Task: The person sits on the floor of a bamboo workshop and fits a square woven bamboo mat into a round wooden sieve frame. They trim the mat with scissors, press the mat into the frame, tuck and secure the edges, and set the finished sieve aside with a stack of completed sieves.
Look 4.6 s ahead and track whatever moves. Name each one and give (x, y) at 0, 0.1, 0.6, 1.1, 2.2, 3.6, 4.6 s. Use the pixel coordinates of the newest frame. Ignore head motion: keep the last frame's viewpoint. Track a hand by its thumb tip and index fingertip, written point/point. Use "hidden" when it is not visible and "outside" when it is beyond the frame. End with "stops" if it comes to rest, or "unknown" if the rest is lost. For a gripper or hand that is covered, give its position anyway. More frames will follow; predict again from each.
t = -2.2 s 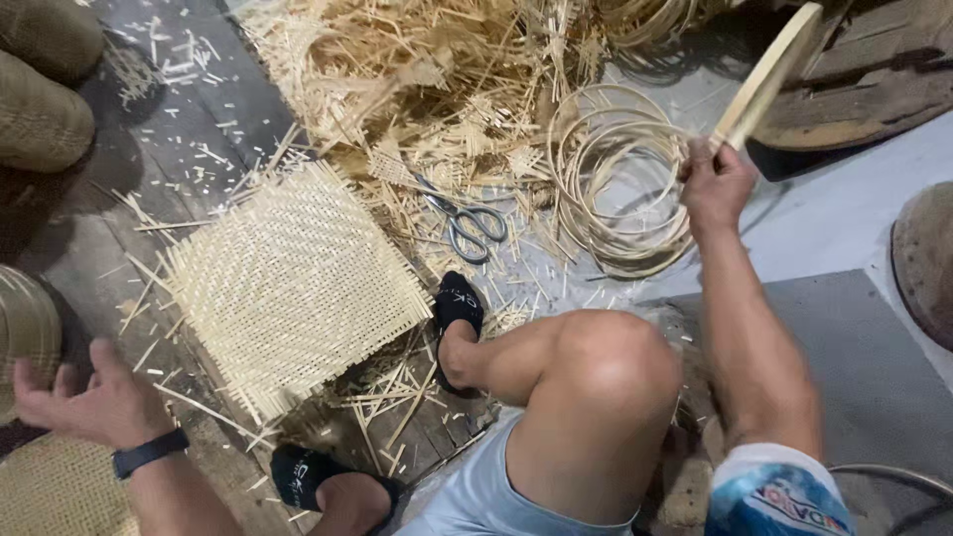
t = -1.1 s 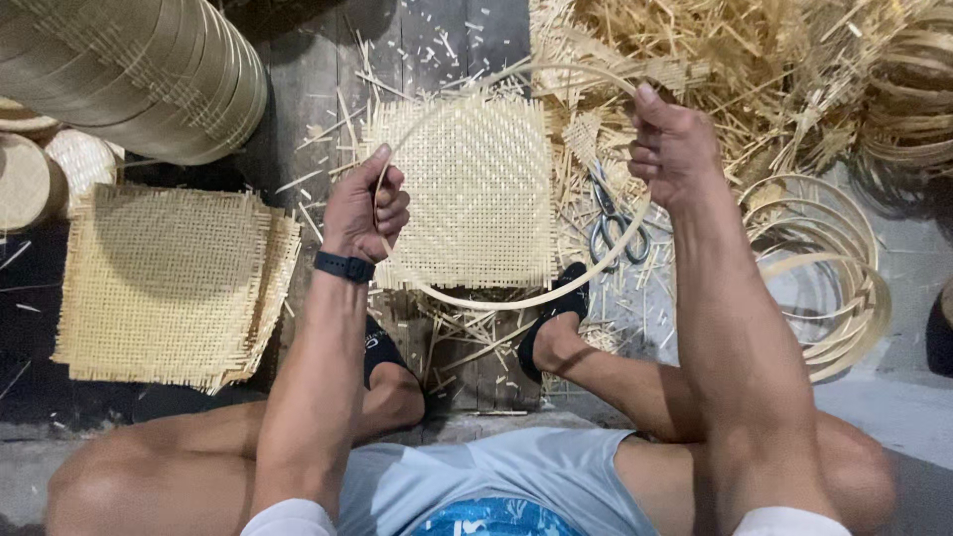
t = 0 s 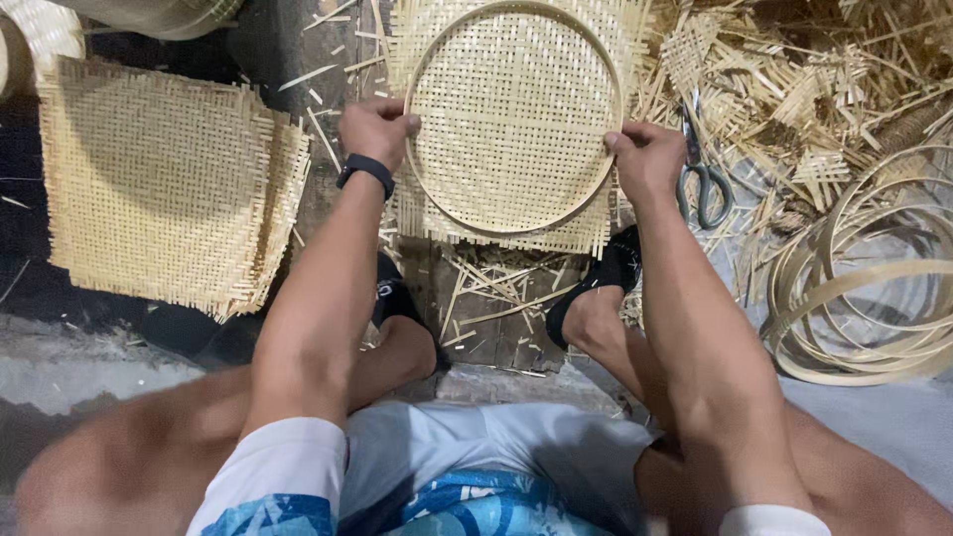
bamboo hoop: (514, 119) (511, 126) (500, 148) (481, 169) (451, 154) (411, 278) (440, 309)
woven bamboo mat: (514, 119) (514, 119) (514, 119) (514, 119) (476, 203) (411, 278) (442, 299)
left hand: (414, 122)/(405, 110) (413, 128)/(401, 115) (397, 148)/(389, 137) (366, 170)/(351, 152) outside/(420, 29) (204, 192)/(228, 203) (371, 277)/(287, 229)
right hand: (612, 138)/(618, 130) (610, 145)/(618, 137) (606, 165)/(615, 158) (597, 187)/(617, 165) outside (594, 346)/(601, 323) (530, 304)/(585, 254)

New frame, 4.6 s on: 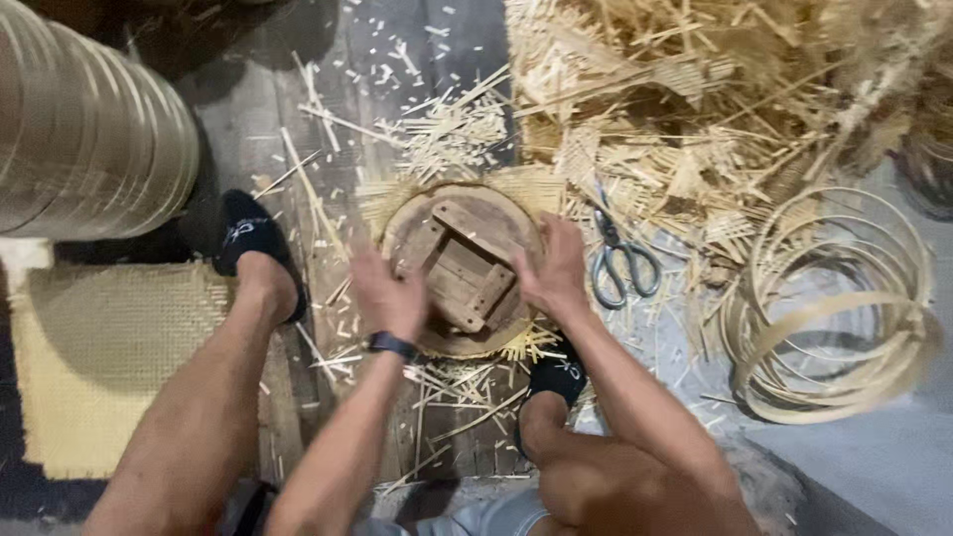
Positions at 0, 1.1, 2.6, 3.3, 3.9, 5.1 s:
bamboo hoop: (462, 271) (449, 280) (450, 295) (446, 307) (451, 316) (436, 334)
woven bamboo mat: (462, 265) (456, 284) (450, 305) (442, 310) (447, 319) (429, 334)
round wooden mold: (463, 270) (452, 279) (451, 295) (446, 308) (453, 316) (436, 336)
metal scissors: (616, 250) (611, 283) (565, 264) (569, 283) (548, 261) (526, 265)
left hand: (417, 265)/(365, 245) (503, 311)/(491, 249) (463, 362)/(507, 309) (515, 341)/(469, 285) (495, 381)/(483, 307) (495, 367)/(447, 290)
right hand: (511, 254)/(534, 220) (612, 319)/(627, 298) (564, 284)/(594, 266) (570, 299)/(593, 290) (574, 288)/(594, 282) (561, 293)/(574, 279)

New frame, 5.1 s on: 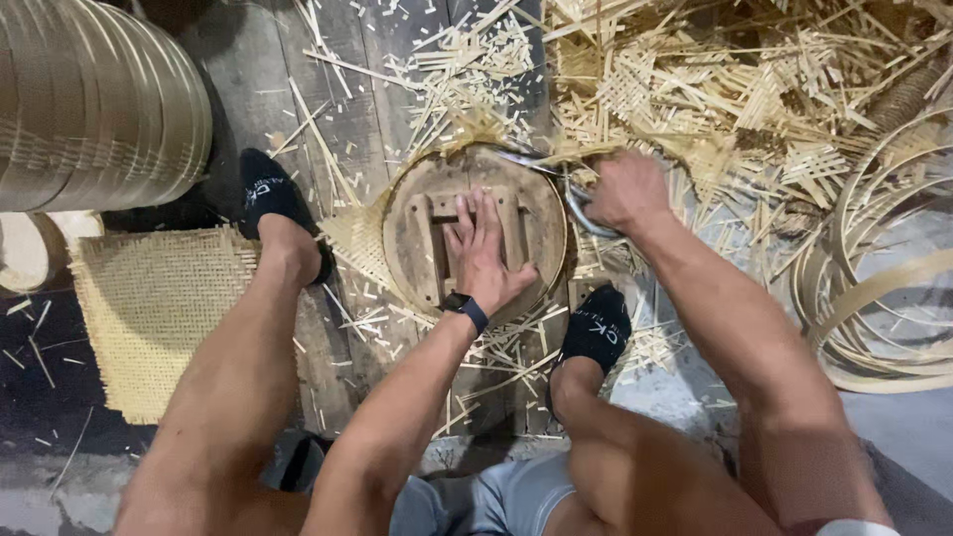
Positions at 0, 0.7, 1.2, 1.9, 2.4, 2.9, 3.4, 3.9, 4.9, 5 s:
bamboo hoop: (475, 235) (470, 243) (460, 235) (466, 241) (466, 248) (464, 254) (459, 260) (462, 266) stops
round wooden mold: (475, 235) (469, 242) (457, 236) (463, 242) (463, 249) (461, 256) (456, 261) (453, 270) stops
metal scissors: (566, 174) (552, 175) (542, 176) (558, 185) (550, 199) (544, 190) (552, 193) (685, 178) (694, 184) (694, 184)
left hand: (531, 267)/(485, 193) (492, 308)/(506, 228) (518, 241)/(461, 208) (508, 292)/(485, 226) (493, 315)/(491, 244) (477, 301)/(499, 250) (456, 313)/(490, 277) (461, 171)/(457, 166) (488, 183)/(477, 175) (488, 185)/(479, 176)
right hand: (598, 197)/(612, 183) (583, 201)/(612, 187) (579, 198)/(601, 181) (583, 205)/(610, 190) (564, 206)/(598, 181) (568, 194)/(586, 194) (592, 207)/(599, 178) (654, 231)/(702, 195) (548, 263)/(553, 263) (546, 261)/(552, 260)

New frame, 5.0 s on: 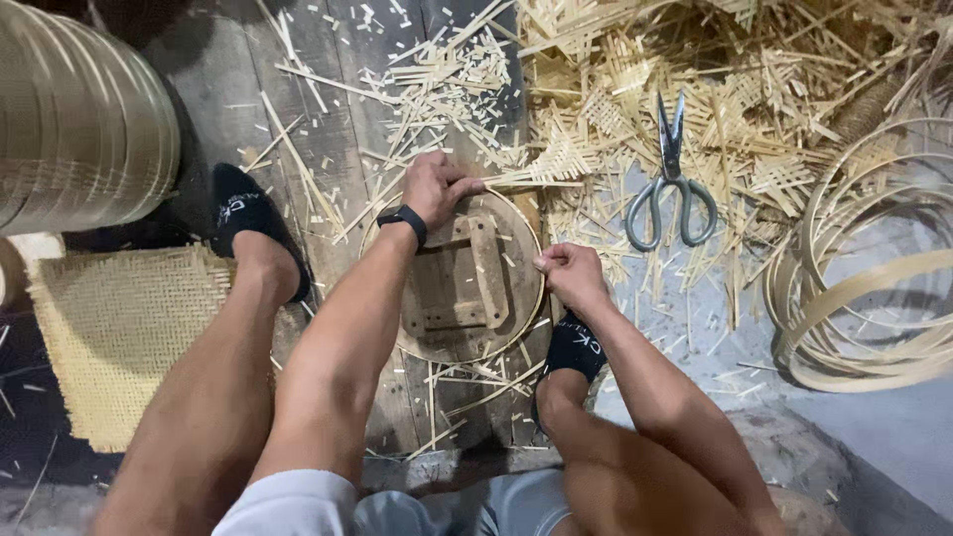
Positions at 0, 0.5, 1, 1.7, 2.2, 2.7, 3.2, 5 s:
bamboo hoop: (454, 272) (456, 267) (459, 264) (464, 235) (420, 219) (415, 203) (387, 227) hidden
woven bamboo mat: hidden hidden hidden hidden hidden (415, 203) (387, 227) hidden
round wooden mold: (454, 272) (454, 272) (454, 272) (454, 272) (424, 221) (582, 321) (443, 257) (411, 259)
left hand: (480, 187)/(470, 179) (374, 234)/(370, 235) (385, 297)/(376, 296) (444, 326)/(435, 325) (395, 306)/(367, 270) (320, 255)/(335, 234) (241, 196)/(264, 195) outside
right hand: (536, 260)/(541, 259) (542, 261)/(547, 262) (546, 260)/(552, 262) (549, 253)/(556, 251) (479, 247)/(479, 210) (697, 299)/(639, 247) (573, 283)/(527, 280) (542, 332)/(546, 329)

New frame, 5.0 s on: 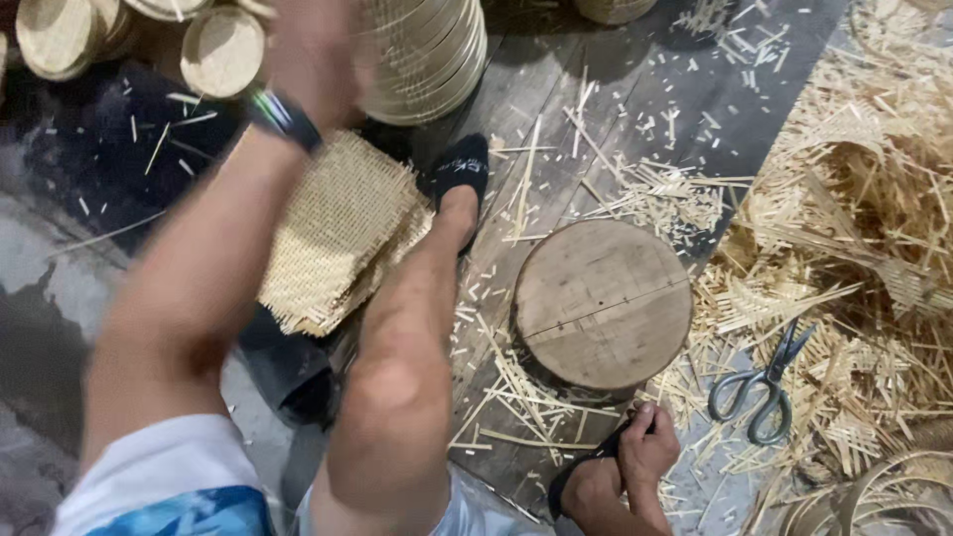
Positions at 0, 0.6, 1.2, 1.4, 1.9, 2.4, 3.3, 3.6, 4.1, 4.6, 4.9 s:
woven bamboo mat: (320, 226) (270, 196) (109, 107) (79, 83) (570, 332) (564, 330) (557, 339) (516, 345) (513, 372) stops
bamboo hoop: outside outside outside outside outside outside outside outside outside outside (687, 353)
left hand: (389, 81)/outside (267, 248)/(273, 239) outside outside (499, 462)/(510, 446) (474, 297)/(460, 283) (468, 300)/(458, 287) (421, 303)/(415, 286) (385, 254)/(355, 229) (534, 361)/(541, 347) (477, 252)/(509, 286)
right hand: (647, 405)/(644, 406) (641, 411)/(634, 412) (638, 421)/(629, 422) (631, 431)/(624, 429) (660, 409)/(656, 401) (622, 415)/(685, 401) (526, 407)/(557, 359) (660, 486)/(711, 483) outside outside outside

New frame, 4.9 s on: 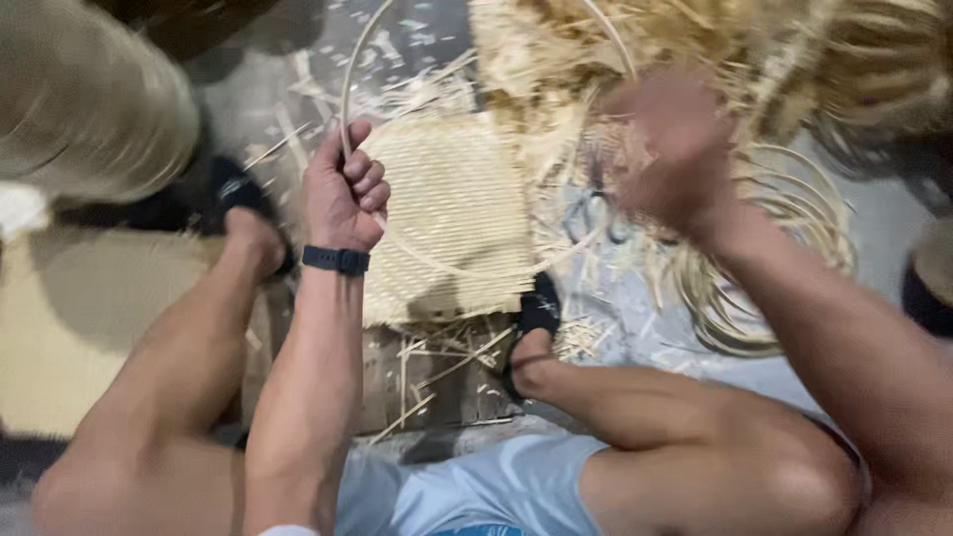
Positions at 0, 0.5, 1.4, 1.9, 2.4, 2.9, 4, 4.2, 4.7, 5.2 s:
woven bamboo mat: (439, 219) (439, 219) (439, 219) (439, 219) (439, 219) (439, 219) (439, 219) (427, 229) (420, 228) (423, 238)
bamboo hoop: (491, 127) (434, 199) (446, 190) (426, 215) (418, 216) (421, 222) (416, 211) (414, 218) (409, 209) (415, 224)
left hand: (332, 122)/(361, 130) (312, 168)/(326, 201) (312, 199)/(323, 228) (314, 206)/(326, 236) (333, 217)/(324, 208) (344, 235)/(337, 233) (408, 150)/(407, 150) (401, 145)/(398, 144) (405, 143)/(401, 167) (365, 143)/(349, 156)
right hand: (590, 131)/(600, 101) (541, 95)/(529, 142) (585, 123)/(583, 160) (522, 135)/(544, 166) (503, 199)/(504, 179) (507, 206)/(513, 197) (397, 331)/(392, 269) (399, 325)/(389, 264) (434, 145)/(437, 155) (481, 168)/(487, 197)

